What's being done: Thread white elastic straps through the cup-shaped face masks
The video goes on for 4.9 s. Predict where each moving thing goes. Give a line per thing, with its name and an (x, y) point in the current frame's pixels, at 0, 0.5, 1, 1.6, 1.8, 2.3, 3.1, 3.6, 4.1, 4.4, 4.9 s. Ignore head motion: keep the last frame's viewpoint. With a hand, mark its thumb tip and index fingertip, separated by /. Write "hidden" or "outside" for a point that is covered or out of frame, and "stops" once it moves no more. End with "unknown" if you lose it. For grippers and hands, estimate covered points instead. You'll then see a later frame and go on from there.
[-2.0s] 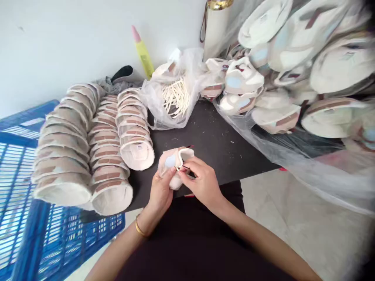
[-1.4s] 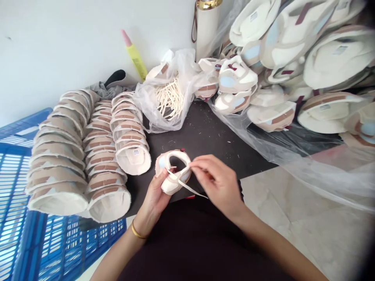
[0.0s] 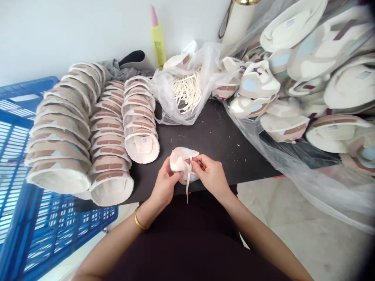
white elastic lace: (188, 178) (185, 180) (186, 178) (181, 178) (181, 177) (186, 172) (186, 171) (181, 174) (182, 173) (182, 174) (180, 160)
small orange-handled hook tool: (199, 164) (200, 168) (200, 167) (203, 174) (202, 176) (200, 184) (193, 182) (197, 174) (189, 170) (187, 168) (189, 158)
left hand: (187, 170)/(182, 155) (186, 166)/(182, 157) (185, 167)/(181, 159) (181, 163)/(177, 155) (180, 159)/(180, 154) (181, 162)/(182, 156) (183, 166)/(182, 160) (181, 162)/(179, 155) (181, 164)/(177, 157) (180, 165)/(179, 162) (182, 168)/(189, 166)
right hand: (192, 162)/(191, 165) (187, 170)/(192, 177) (186, 170)/(190, 175) (196, 172)/(192, 168) (191, 181)/(180, 181) (188, 179)/(190, 186) (189, 181)/(193, 188) (205, 173)/(198, 177) (194, 174)/(188, 171) (193, 173)/(186, 173) (187, 171)/(186, 178)

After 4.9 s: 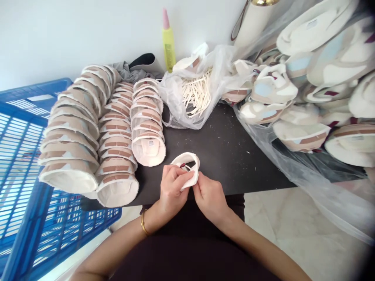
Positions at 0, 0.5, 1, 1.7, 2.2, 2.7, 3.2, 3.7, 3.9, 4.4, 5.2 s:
beige and white shoe upper: (186, 169) (188, 170) (199, 173) (188, 166) (189, 161) (186, 162) (189, 168) (190, 168) (194, 167) (197, 178) (188, 168)
white elastic lace: (187, 166) (199, 169) (197, 172) (191, 166) (193, 163) (189, 163) (193, 167) (195, 170) (193, 158) (203, 162) (190, 169)
small orange-handled hook tool: (196, 164) (199, 154) (202, 145) (199, 173) (197, 172) (214, 168) (208, 171) (221, 175) (216, 176) (205, 178) (218, 146)
left hand: (189, 175)/(196, 174) (188, 176)/(201, 178) (197, 170)/(198, 166) (191, 166)/(187, 150) (193, 174)/(187, 160) (187, 168)/(183, 154) (189, 169)/(190, 162) (188, 173)/(189, 165) (191, 180)/(201, 174) (193, 184)/(210, 182) (184, 172)/(187, 163)
right hand: (193, 177)/(192, 185) (208, 170)/(197, 167) (200, 148)/(200, 151) (197, 176)/(195, 173) (195, 173)/(194, 174) (203, 166)/(201, 167) (201, 168)/(196, 165) (210, 171)/(205, 170) (226, 166)/(219, 168) (207, 176)/(203, 180) (208, 151)/(204, 149)

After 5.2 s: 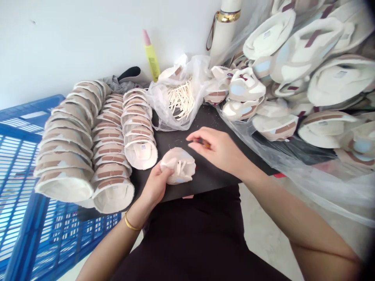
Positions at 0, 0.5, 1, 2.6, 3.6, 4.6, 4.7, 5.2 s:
beige and white shoe upper: (178, 165) (179, 171) (178, 172) (174, 165) (168, 163) (168, 163) (170, 164) (175, 169)
white elastic lace: (180, 166) (181, 169) (182, 170) (177, 167) (173, 166) (175, 166) (176, 166) (173, 165)
small orange-handled hook tool: (200, 141) (195, 171) (196, 165) (192, 172) (190, 170) (177, 177) (176, 178) hidden
left hand: (175, 169)/(177, 161) (175, 172)/(180, 165) (176, 175)/(179, 170) (177, 179)/(175, 187) (172, 174)/(171, 178) (171, 175)/(170, 177) (170, 176)/(171, 177) (170, 180)/(176, 177)
right hand: (192, 147)/(189, 146) (187, 170)/(184, 173) (184, 170)/(189, 175) (180, 171)/(182, 174) (186, 175)/(183, 174) (180, 180)/(178, 187) (178, 180)/(178, 189) (176, 183)/(181, 187)

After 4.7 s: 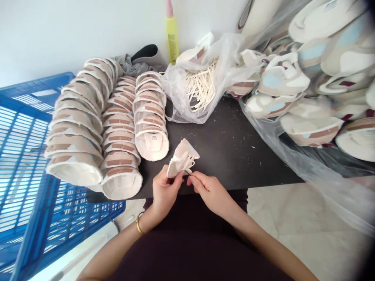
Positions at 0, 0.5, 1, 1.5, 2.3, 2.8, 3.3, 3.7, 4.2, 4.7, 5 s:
beige and white shoe upper: (182, 158) (187, 164) (191, 170) (171, 152) (191, 161) (190, 161) (203, 172) (194, 172) (196, 170) (194, 167) (194, 166)
white elastic lace: (189, 162) (185, 160) (182, 158) (178, 156) (197, 165) (195, 165) (196, 169) (197, 172) (196, 169) (196, 166) (194, 165)
small orange-handled hook tool: (187, 175) hidden hidden hidden (208, 173) (224, 160) (210, 166) hidden hidden hidden hidden
left hand: (182, 172)/(182, 173) (181, 175)/(188, 174) (184, 181)/(191, 181) (175, 164)/(175, 163) (193, 174)/(194, 170) (189, 173)/(192, 173) (186, 172)/(197, 167) (185, 168)/(188, 165) (187, 167)/(192, 160) (195, 170)/(193, 157) (192, 164)/(192, 157)
right hand: (191, 177)/(189, 186) (187, 180)/(193, 185) (189, 185)/(196, 191) (197, 186)/(197, 195) (201, 171)/(200, 175) (224, 162)/(216, 160) (212, 168)/(207, 156) (202, 186)/(196, 188) (205, 172)/(204, 174) (204, 165)/(195, 156) (202, 167)/(194, 157)

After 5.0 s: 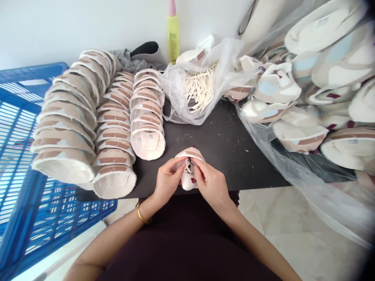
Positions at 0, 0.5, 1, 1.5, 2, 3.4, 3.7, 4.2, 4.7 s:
small orange-handled hook tool: hidden hidden hidden hidden hidden (208, 163) (201, 172) hidden hidden
left hand: (187, 165)/(188, 158) (187, 168)/(189, 162) (188, 167)/(178, 158) (190, 166)/(180, 153) (187, 163)/(183, 157) (191, 172)/(189, 161) (195, 171)/(190, 158) (197, 173)/(195, 161) (194, 165)/(192, 159)
right hand: (197, 168)/(189, 158) (196, 171)/(189, 161) (196, 170)/(189, 162) (196, 170)/(188, 162) (195, 169)/(185, 161) (200, 161)/(198, 155) (210, 176)/(201, 169) (206, 172)/(201, 164) (201, 168)/(194, 162)

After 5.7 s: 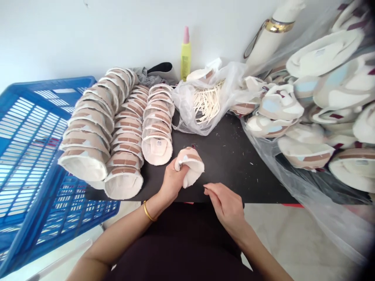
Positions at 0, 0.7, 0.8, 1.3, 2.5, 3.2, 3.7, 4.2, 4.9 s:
beige and white shoe upper: (190, 165) (199, 177) (202, 184) (195, 187) (157, 153) stops
small orange-handled hook tool: hidden hidden hidden hidden hidden hidden hidden (315, 168) (217, 173)
beige and white shoe upper: (305, 153) (305, 153) (305, 153) (305, 153) (305, 153) (305, 153) (305, 153) (306, 164) (205, 179)
left hand: (191, 166)/(190, 160) (183, 166)/(189, 164) (180, 165)/(185, 160) (191, 176)/(188, 175) (160, 176)/(162, 160) (165, 188)/(171, 178) unknown
right hand: (210, 189)/(201, 185) (211, 183)/(201, 180) (211, 187)/(206, 190) (208, 194)/(201, 184) (171, 153)/(158, 151) (218, 164)/(211, 159) (281, 160)/(272, 148) (316, 175)/(311, 175) (212, 184)/(217, 159)

